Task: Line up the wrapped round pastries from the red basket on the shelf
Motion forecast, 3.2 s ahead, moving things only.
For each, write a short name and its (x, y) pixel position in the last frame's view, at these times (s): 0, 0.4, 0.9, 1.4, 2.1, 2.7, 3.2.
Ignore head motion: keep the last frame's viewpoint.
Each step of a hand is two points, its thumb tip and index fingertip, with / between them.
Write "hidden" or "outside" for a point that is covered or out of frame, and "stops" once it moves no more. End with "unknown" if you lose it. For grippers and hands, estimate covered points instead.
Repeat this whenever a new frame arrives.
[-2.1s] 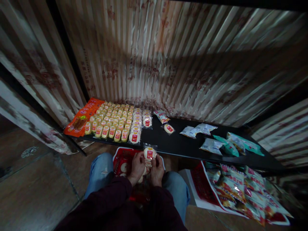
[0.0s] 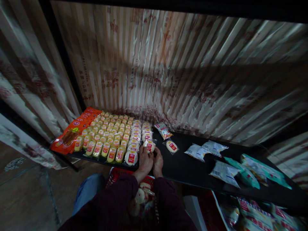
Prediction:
left hand: (149, 154)/(147, 148) (150, 151)/(147, 145) (149, 150)/(148, 144) (150, 152)/(150, 145) (149, 152)/(149, 146) (151, 155)/(152, 150) (150, 164)/(153, 160)
right hand: (152, 153)/(153, 147) (151, 151)/(152, 144) (151, 149)/(153, 144) (151, 149)/(152, 144) (151, 150)/(152, 143) (152, 152)/(154, 146) (152, 162)/(152, 154)

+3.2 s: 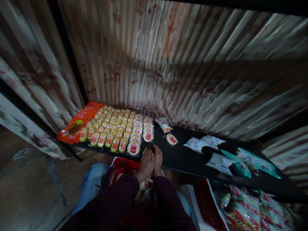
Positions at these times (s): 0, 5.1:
left hand: (152, 154)/(154, 151) (127, 188)/(129, 186)

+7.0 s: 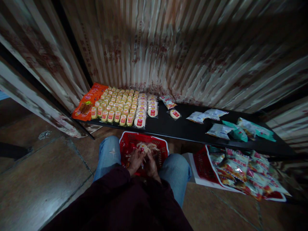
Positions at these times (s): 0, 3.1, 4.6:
wrapped round white pastry with red label: (142, 150) (143, 152) (153, 139)
left hand: (142, 153)/(142, 151) (140, 158)/(140, 151) (145, 144)/(148, 141)

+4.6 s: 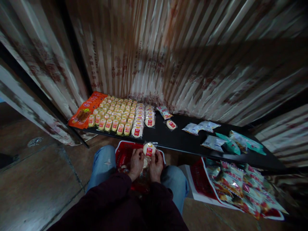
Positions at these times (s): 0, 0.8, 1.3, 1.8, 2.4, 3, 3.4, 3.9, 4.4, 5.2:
wrapped round white pastry with red label: (149, 150) (152, 139) (153, 133) (152, 129) (151, 128) (150, 125) stops
left hand: (141, 155)/(144, 152) (144, 146)/(148, 141) (146, 144)/(149, 137) (149, 141)/(150, 134) (149, 142)/(152, 134) (149, 139)/(152, 131) (151, 138)/(152, 131) (151, 139)/(152, 130) (151, 139)/(154, 129) (154, 135)/(154, 128)
right hand: (154, 155)/(156, 150) (157, 143)/(157, 140) (156, 138)/(157, 134) (156, 135)/(157, 131) (155, 133)/(156, 130) (154, 131)/(154, 128) (154, 131)/(154, 127) (154, 129)/(155, 126) (158, 119)/(157, 119) (158, 113)/(155, 114)

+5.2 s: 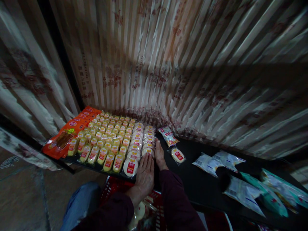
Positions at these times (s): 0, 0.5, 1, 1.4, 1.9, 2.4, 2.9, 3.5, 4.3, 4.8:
left hand: (153, 172)/(154, 160) (152, 169)/(154, 157) (149, 168)/(152, 156) (139, 174)/(143, 160) (138, 171)/(140, 159) (134, 171)/(135, 157) (120, 162)/(118, 150) (118, 162)/(116, 149) (118, 164)/(117, 152) (122, 169)/(121, 157)

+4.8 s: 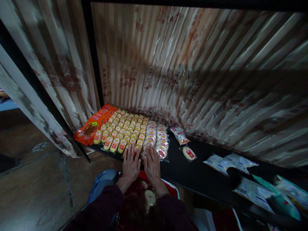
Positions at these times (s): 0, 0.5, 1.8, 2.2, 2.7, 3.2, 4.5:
right hand: (146, 157)/(145, 148) (145, 157)/(146, 148) (148, 148)/(145, 143) (151, 158)/(148, 151) (149, 157)/(145, 150) (144, 144)/(141, 141) (149, 163)/(149, 154)

